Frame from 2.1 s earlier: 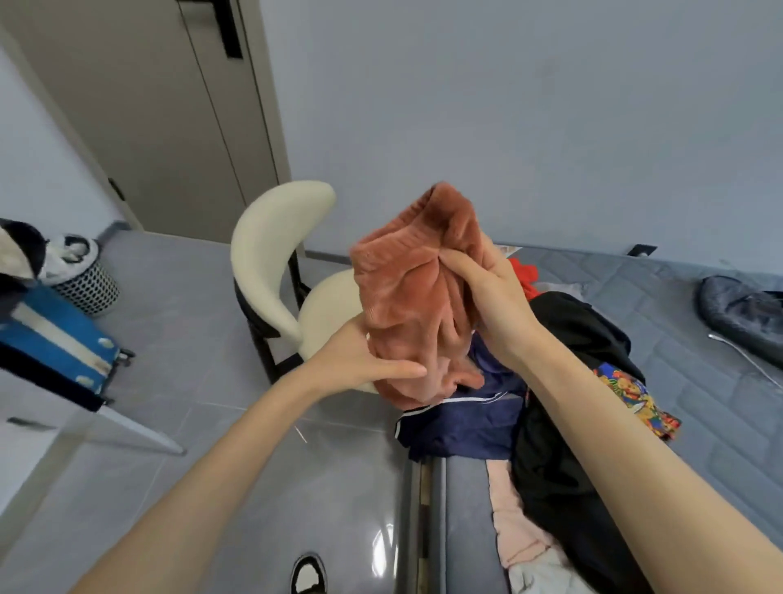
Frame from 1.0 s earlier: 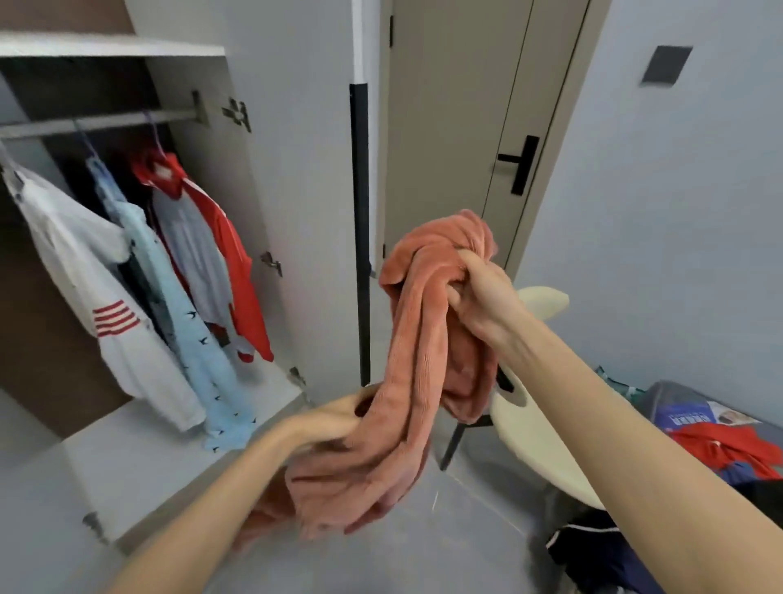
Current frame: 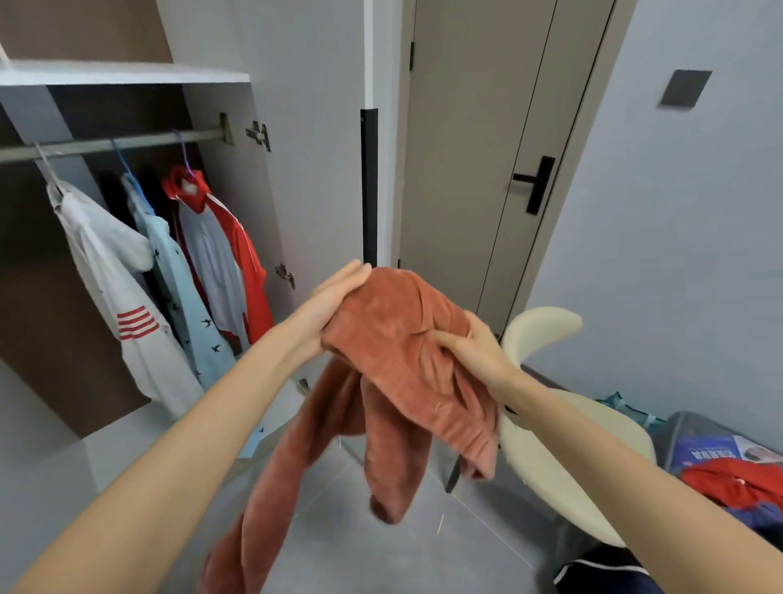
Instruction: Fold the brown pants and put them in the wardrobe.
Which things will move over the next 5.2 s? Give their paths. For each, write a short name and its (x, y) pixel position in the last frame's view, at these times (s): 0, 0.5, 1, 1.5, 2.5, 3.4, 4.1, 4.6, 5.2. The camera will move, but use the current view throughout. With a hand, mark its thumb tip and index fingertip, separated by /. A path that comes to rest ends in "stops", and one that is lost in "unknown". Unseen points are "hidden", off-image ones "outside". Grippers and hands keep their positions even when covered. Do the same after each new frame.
brown fleece pants: (389, 380) (412, 407) (399, 415) (396, 390) (417, 401) (408, 421) (508, 487) (648, 425) (665, 369)
left hand: (376, 271)/(380, 266) (351, 271)/(378, 257) (417, 291)/(416, 306) (316, 273)/(321, 272) (388, 313)/(387, 316) (399, 352)/(386, 327) (523, 384)/(525, 357) (646, 349)/(652, 328) (688, 303)/(680, 295)
right hand: (429, 332)/(438, 313) (429, 319)/(447, 294) (406, 368)/(423, 350) (471, 311)/(480, 302) (462, 310)/(460, 327) (453, 344)/(424, 311) (579, 405)/(582, 378) (696, 368)/(707, 347) (749, 328)/(736, 306)

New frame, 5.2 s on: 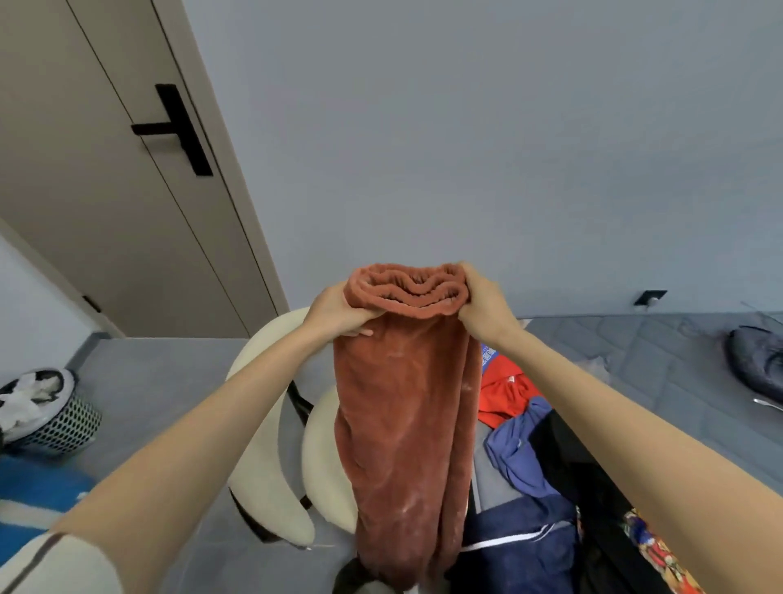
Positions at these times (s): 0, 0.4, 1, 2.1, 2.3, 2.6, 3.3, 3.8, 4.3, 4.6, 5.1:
brown fleece pants: (406, 416) (399, 357) (405, 408) (406, 422) (405, 406) (407, 422) (403, 404) (392, 392) (393, 433) stops
left hand: (393, 304)/(384, 286) (391, 276)/(381, 263) (393, 347)/(390, 357) (384, 380)/(367, 368) (394, 376)/(393, 353) (403, 401)/(397, 391) (383, 372)/(377, 356) (361, 350)/(369, 339) (371, 435)/(371, 421) (386, 400)/(387, 379) (374, 390)/(377, 360)
right hand: (465, 303)/(442, 275) (446, 271)/(430, 253) (455, 379)/(438, 361) (437, 393)/(452, 366) (425, 393)/(421, 359) (421, 405)/(419, 381) (429, 360)/(431, 352) (436, 351)/(428, 338) (438, 442)/(434, 426) (399, 406)/(398, 383) (406, 392)/(404, 363)

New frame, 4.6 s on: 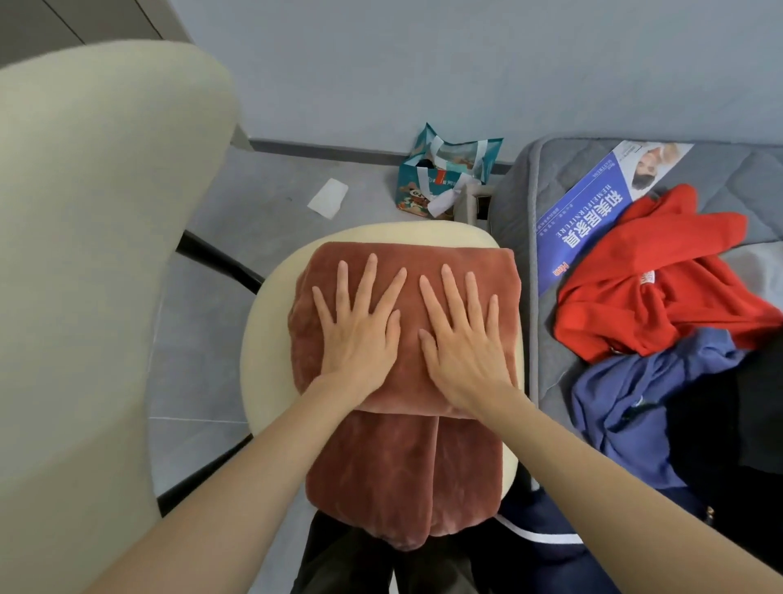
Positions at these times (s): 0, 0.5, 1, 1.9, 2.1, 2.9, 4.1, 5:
brown fleece pants: (406, 380) (408, 375) (411, 348) (427, 388) (420, 380) (421, 387) hidden hidden
left hand: (396, 311)/(400, 267) (371, 283)/(380, 219) (356, 245)/(374, 218) (398, 356)/(395, 326) (417, 337)/(397, 293) (387, 346)/(320, 331) unknown
right hand: (424, 330)/(425, 279) (438, 294)/(439, 230) (455, 240)/(456, 216) (479, 377)/(477, 350) (430, 349)/(448, 300) (436, 351)/(477, 295) unknown

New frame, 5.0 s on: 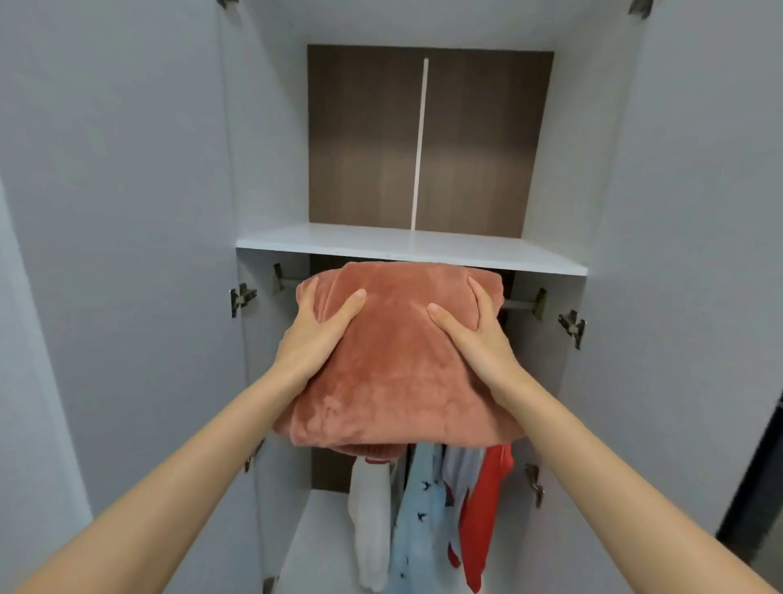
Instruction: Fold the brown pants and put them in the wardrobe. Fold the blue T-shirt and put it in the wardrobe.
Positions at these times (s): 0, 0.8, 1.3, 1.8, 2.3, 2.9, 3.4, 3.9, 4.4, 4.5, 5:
brown fleece pants: (398, 355) (331, 214) (319, 221) (315, 214) (314, 213) (310, 212) (310, 212) (310, 212) hidden hidden hidden
left hand: (363, 286)/(324, 268) (308, 167)/(283, 167) (299, 178)/(295, 179) (311, 238)/(309, 192) (309, 232)/(305, 193) (324, 206)/(324, 188) (363, 269)/(366, 241) (409, 377)/(422, 340) outside outside unknown
right hand: (430, 301)/(469, 270) (347, 177)/(371, 168) (344, 189)/(355, 190) (327, 207)/(326, 193) (323, 209)/(324, 197) (369, 219)/(368, 211) (431, 300)/(423, 286) (502, 447)/(490, 425) outside outside unknown

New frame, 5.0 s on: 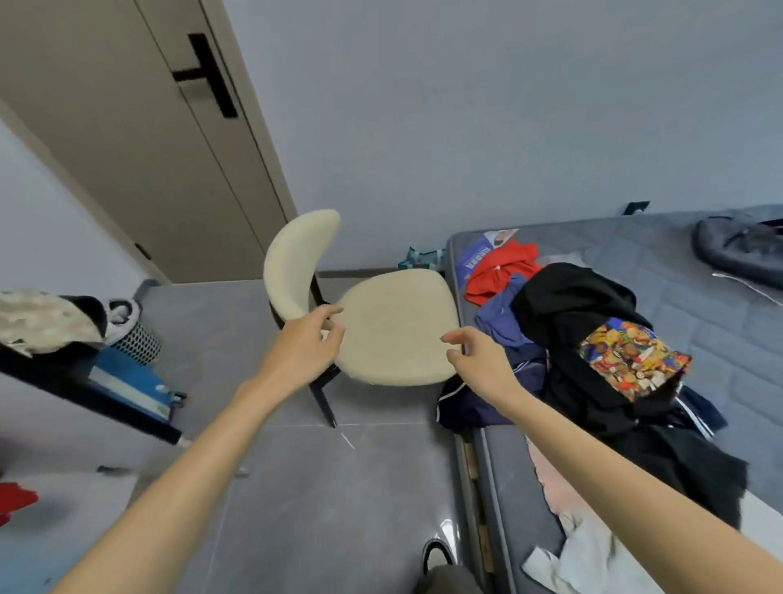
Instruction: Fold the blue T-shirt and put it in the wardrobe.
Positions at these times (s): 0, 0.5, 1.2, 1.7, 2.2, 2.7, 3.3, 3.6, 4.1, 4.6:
blue T-shirt with leaf pattern: (502, 318) (502, 318) (502, 318) (507, 289) (515, 288) (455, 244) (391, 235) (401, 212) (415, 198) (423, 283)
left hand: (339, 322)/(343, 302) (449, 293)/(452, 286) (471, 304)/(474, 303) (490, 284)/(511, 257) (504, 268)/(490, 275) (382, 205)/(387, 196) (324, 199)/(330, 199) (331, 166)/(342, 169) (356, 185)/(365, 183) (371, 301)/(387, 299)
right hand: (451, 353)/(440, 340) (527, 325)/(520, 318) (501, 322)/(500, 318) (513, 278)/(518, 279) (565, 243)/(567, 247) (486, 180)/(500, 184) (481, 172)/(474, 172) (480, 157)/(467, 154) (487, 164)/(475, 158) (480, 289)/(476, 290)

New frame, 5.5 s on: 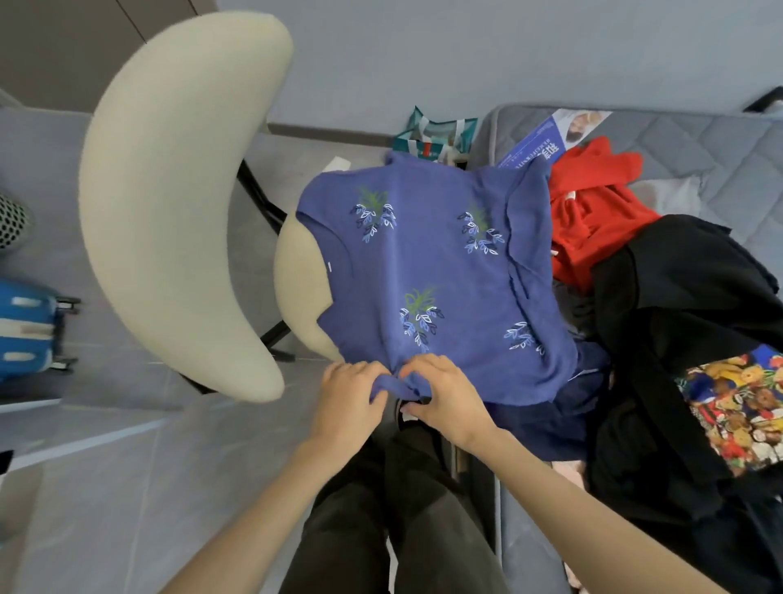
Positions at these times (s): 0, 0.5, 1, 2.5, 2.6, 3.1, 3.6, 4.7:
blue T-shirt with leaf pattern: (434, 279) (429, 277) (425, 270) (409, 257) (411, 260) (414, 257) (422, 257) (418, 249)
left hand: (375, 396)/(381, 393) (338, 382)/(342, 367) (327, 314)/(323, 333) (278, 303)/(255, 299) (305, 291)/(287, 283) (298, 330)/(287, 320) (348, 222)/(339, 206) (354, 177)/(337, 176)
right hand: (405, 412)/(403, 386) (441, 379)/(445, 378) (414, 335)/(414, 338) (312, 231)/(306, 229) (322, 232)/(322, 231) (381, 288)/(375, 279) (410, 203)/(410, 186) (393, 177)/(397, 176)

